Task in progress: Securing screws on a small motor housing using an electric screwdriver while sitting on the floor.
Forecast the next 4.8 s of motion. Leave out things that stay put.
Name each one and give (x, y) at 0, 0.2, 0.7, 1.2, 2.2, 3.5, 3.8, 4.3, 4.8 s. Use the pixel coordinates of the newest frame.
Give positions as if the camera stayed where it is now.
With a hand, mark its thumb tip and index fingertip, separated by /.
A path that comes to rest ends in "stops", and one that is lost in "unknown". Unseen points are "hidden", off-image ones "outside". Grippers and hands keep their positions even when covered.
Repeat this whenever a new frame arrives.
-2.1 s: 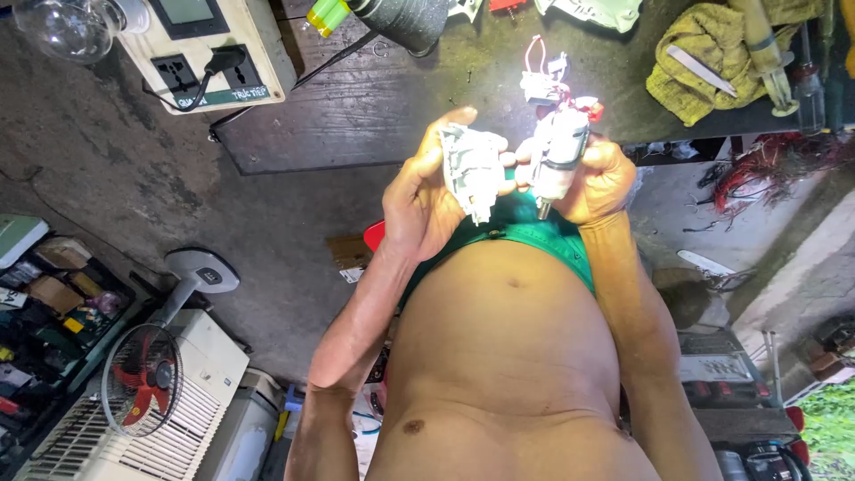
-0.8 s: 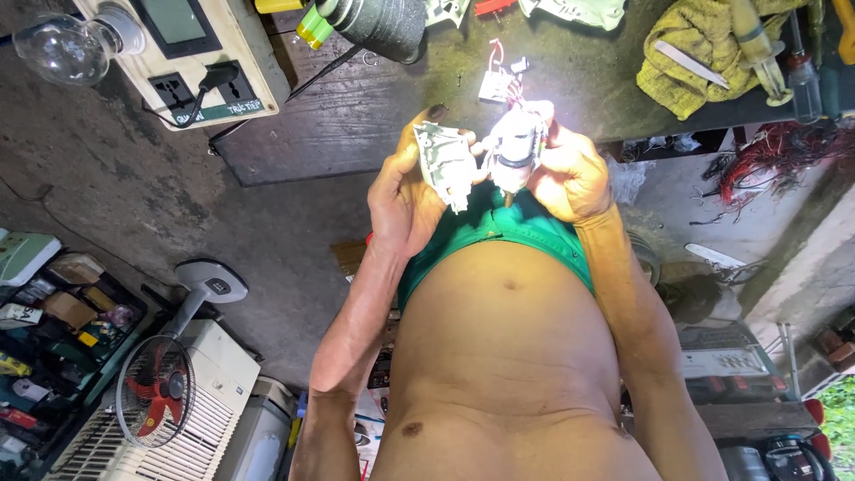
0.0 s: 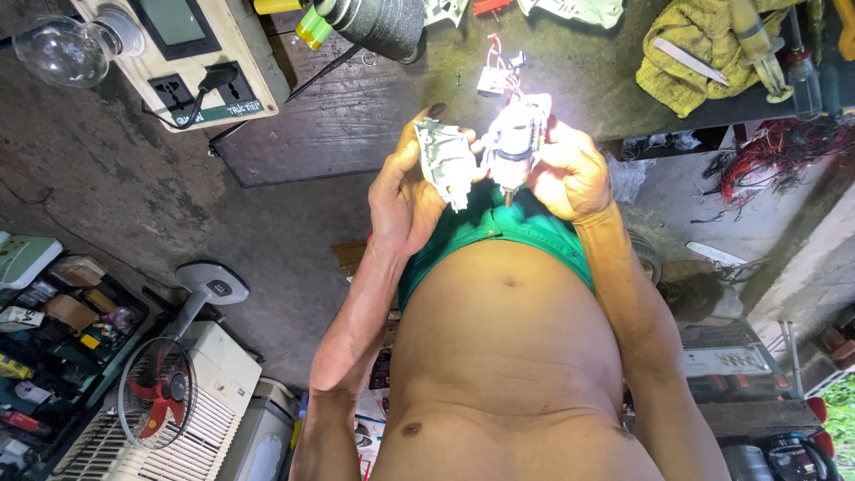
white plastic housing half-shell: (446, 163) (446, 161) (445, 154) (452, 155) (470, 174) (461, 168) (461, 164) (463, 169) (453, 167)
small motor assembly with wires in white housing: (514, 143) (515, 143) (511, 140) (511, 145) (530, 156) (523, 151) (517, 151) (520, 153) (501, 160)
left hand: (413, 145)/(437, 103) (413, 145)/(438, 102) (416, 144)/(428, 99) (423, 153)/(432, 100) (468, 204)/(469, 120) (452, 185)/(460, 111) (454, 180)/(459, 110) (457, 183)/(460, 113) (448, 181)/(449, 116)
right hand: (543, 151)/(513, 106) (540, 151)/(514, 106) (541, 158)/(519, 110) (533, 172)/(523, 107) (556, 175)/(560, 125) (547, 169)/(531, 122) (540, 172)/(526, 120) (547, 167)/(527, 116) (525, 178)/(510, 117)

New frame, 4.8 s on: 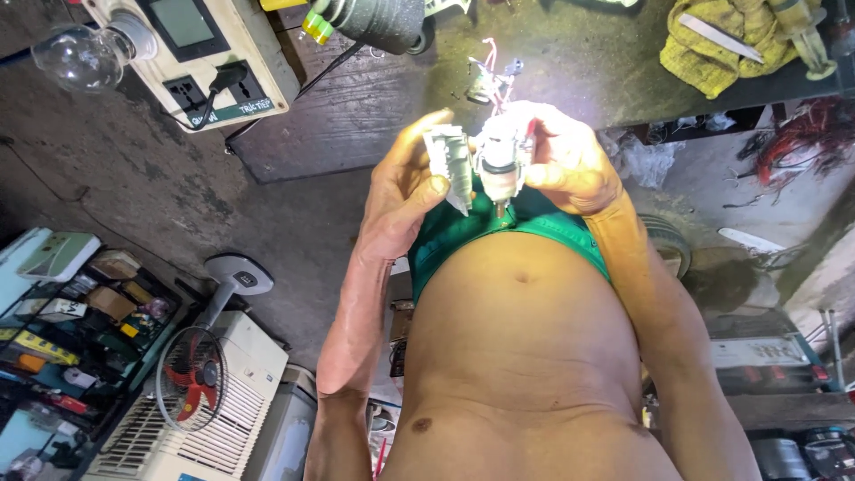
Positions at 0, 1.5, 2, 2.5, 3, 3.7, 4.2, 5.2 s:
white plastic housing half-shell: (450, 166) (472, 148) (474, 133) (466, 91) (487, 78) (492, 85) (481, 86) (492, 92)
small motor assembly with wires in white housing: (504, 155) (498, 144) (505, 130) (521, 89) (535, 72) (531, 82) (512, 88) (514, 93)
left hand: (444, 181)/(445, 112) (485, 191)/(466, 111) (488, 167)/(472, 98) (468, 118)/(465, 50) (485, 114)/(485, 53) (498, 131)/(494, 47) (481, 122)/(476, 63) (491, 133)/(490, 69)
right hand: (528, 174)/(513, 109) (518, 185)/(514, 113) (517, 172)/(521, 97) (529, 129)/(535, 54) (542, 120)/(549, 43) (539, 128)/(546, 51) (532, 125)/(539, 53) (538, 134)/(536, 67)

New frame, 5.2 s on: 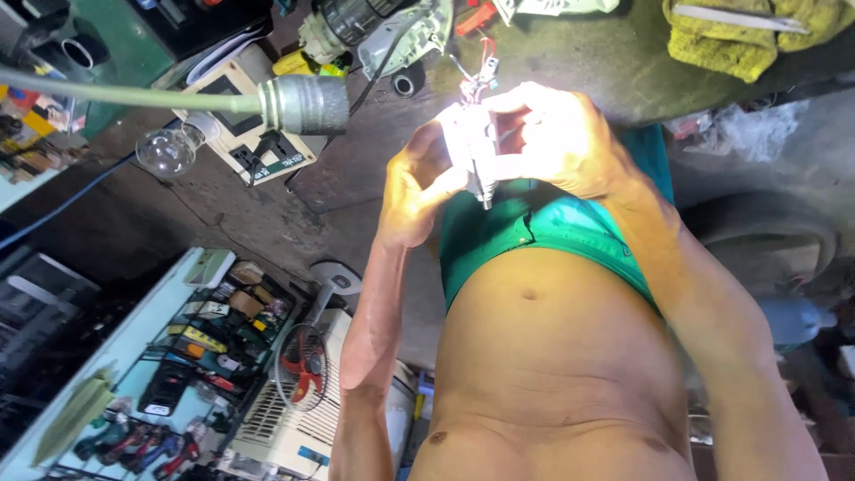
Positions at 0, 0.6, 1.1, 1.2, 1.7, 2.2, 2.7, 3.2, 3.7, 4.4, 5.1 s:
white plastic housing half-shell: (458, 144) (463, 142) (455, 154) (457, 153) (435, 189) (513, 139) (526, 157) (484, 187) (481, 211) (486, 213) (488, 217)
small motor assembly with wires in white housing: (476, 144) (476, 142) (458, 153) (459, 152) (440, 190) (513, 137) (529, 151) (485, 184) (484, 207) (488, 211) (489, 214)
left hand: (462, 182)/(455, 124) (475, 181)/(453, 121) (495, 180)/(458, 129) (476, 158)/(450, 129) (454, 223)/(432, 158) (552, 201)/(497, 138) (520, 194)/(481, 149) (492, 214)/(466, 167) (500, 227)/(479, 183) (495, 239)/(478, 195) (500, 237)/(484, 199)
right hand: (499, 181)/(491, 118) (502, 164)/(488, 107) (494, 177)/(480, 166) (471, 212)/(473, 144) (452, 220)/(463, 171) (535, 149)/(544, 162) (553, 189)/(563, 177) (489, 206)/(534, 155) (479, 233)/(474, 177) (484, 237)/(490, 185) (483, 235)/(486, 190)

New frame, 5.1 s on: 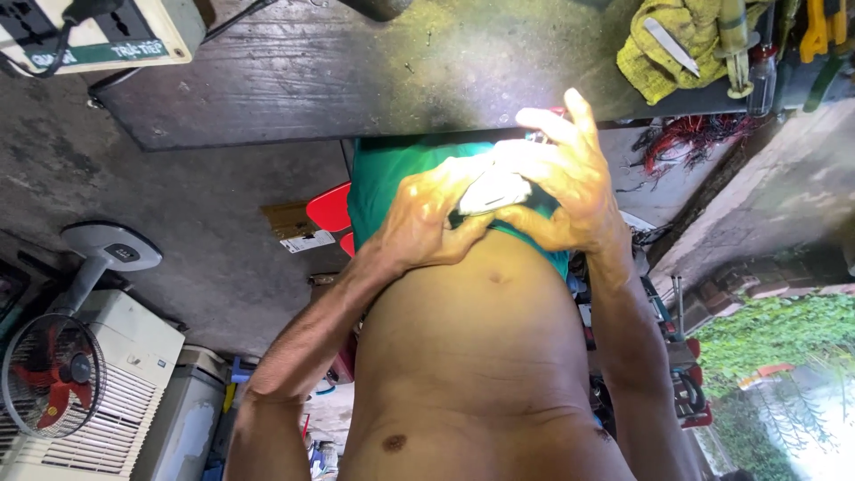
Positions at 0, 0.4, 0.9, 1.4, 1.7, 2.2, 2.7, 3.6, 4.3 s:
white plastic housing half-shell: (494, 191) (513, 195) (513, 184) (514, 195) (516, 197) (520, 174) (511, 175) (357, 153) (367, 174)
small motor assembly with wires in white housing: (497, 187) (516, 191) (516, 181) (514, 194) (516, 194) (520, 174) (512, 175) (362, 159) (369, 171)
left hand: (501, 215)/(493, 169) (526, 218)/(510, 173) (528, 201)/(508, 162) (531, 209)/(515, 170) (532, 213)/(514, 178) (531, 199)/(505, 150) (528, 193)/(514, 144) (387, 154)/(375, 141) (406, 180)/(372, 167)
right hand: (488, 210)/(501, 159) (581, 230)/(506, 158) (598, 169)/(524, 162) (616, 191)/(508, 154) (574, 161)/(519, 171) (648, 136)/(561, 155) (638, 140)/(544, 153) (629, 63)/(670, 42) (352, 23)/outside

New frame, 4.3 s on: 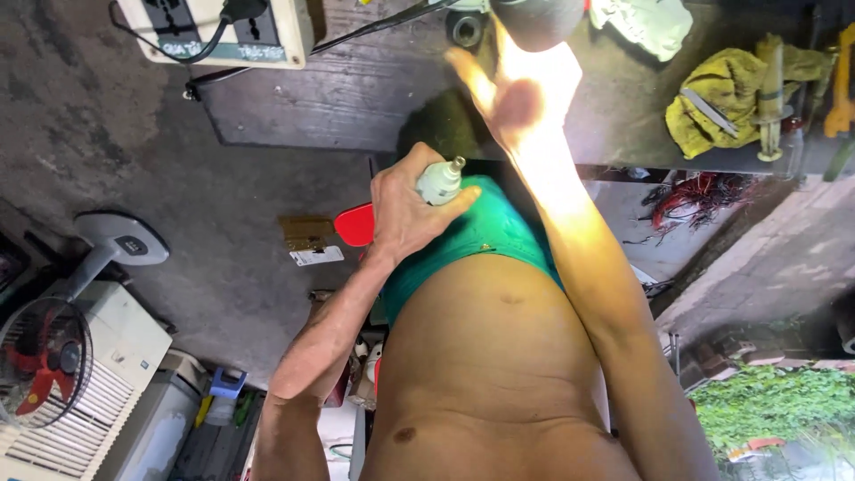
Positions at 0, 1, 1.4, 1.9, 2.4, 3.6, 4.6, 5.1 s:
white plastic housing half-shell: (437, 184) (484, 191) (483, 196) (487, 205) (487, 204) (495, 195) (489, 212) (498, 217)
small motor assembly with wires in white housing: (440, 182) (486, 189) (486, 195) (492, 203) (487, 204) (495, 195) (489, 212) (497, 217)
black conical nose cap: (465, 29) (533, 175) (543, 185) (547, 184) (516, 194) (517, 185) (516, 210) (524, 216)
left hand: (471, 194)/(443, 179) (505, 223)/(485, 183) (503, 225)/(488, 188) (509, 236)/(491, 199) (500, 236)/(487, 200) (495, 227)/(481, 189) (501, 238)/(484, 199) (504, 231)/(485, 204)
right hand: (448, 56)/outside (551, 186)/(543, 150) (568, 193)/(554, 165) (573, 185)/(550, 157) (535, 188)/(519, 172) (519, 187)/(513, 165) (506, 227)/(518, 195) (515, 230)/(524, 204)

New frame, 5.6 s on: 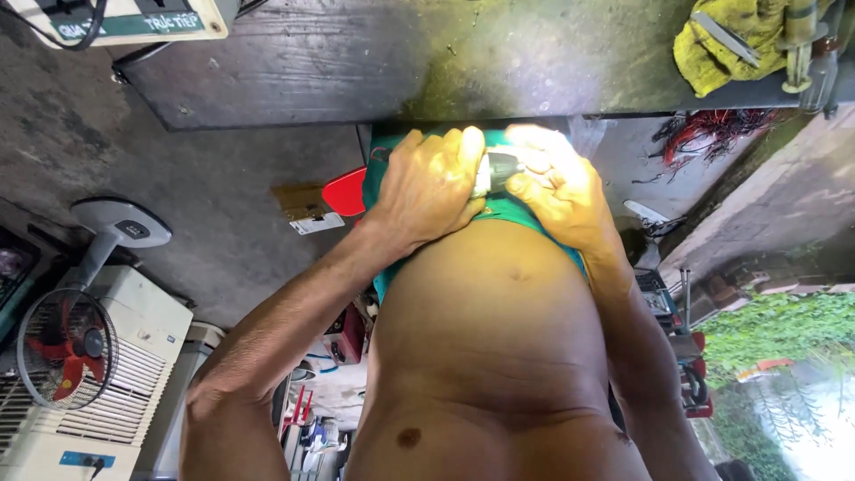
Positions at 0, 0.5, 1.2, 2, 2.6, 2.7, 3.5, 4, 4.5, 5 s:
white plastic housing half-shell: (480, 175) (478, 181) (479, 188) (482, 177) (518, 167) (519, 168) (513, 171) (566, 142) (603, 156) (615, 141)
small motor assembly with wires in white housing: (480, 175) (478, 181) (479, 188) (482, 177) (518, 167) (519, 168) (513, 171) (566, 142) (603, 156) (615, 141)
black conical nose cap: (504, 171) (500, 177) (500, 183) (503, 162) (538, 138) (540, 140) (532, 150) (586, 110) (623, 114) (585, 103)
left hand: (481, 194)/(466, 160) (476, 191)/(460, 163) (472, 199)/(461, 175) (496, 201)/(479, 143) (551, 183)/(546, 109) (549, 184)/(545, 112) (544, 184)/(546, 120) (612, 138)/(576, 80) (643, 161)/(618, 76) (667, 150)/(629, 53)
right hand: (515, 178)/(519, 133) (504, 192)/(500, 160) (503, 201)/(497, 161) (502, 177)/(498, 155) (497, 217)/(557, 118) (508, 217)/(562, 124) (493, 215)/(548, 134) (602, 179)/(595, 105) (663, 145)/(625, 110) (623, 143)/(592, 113)

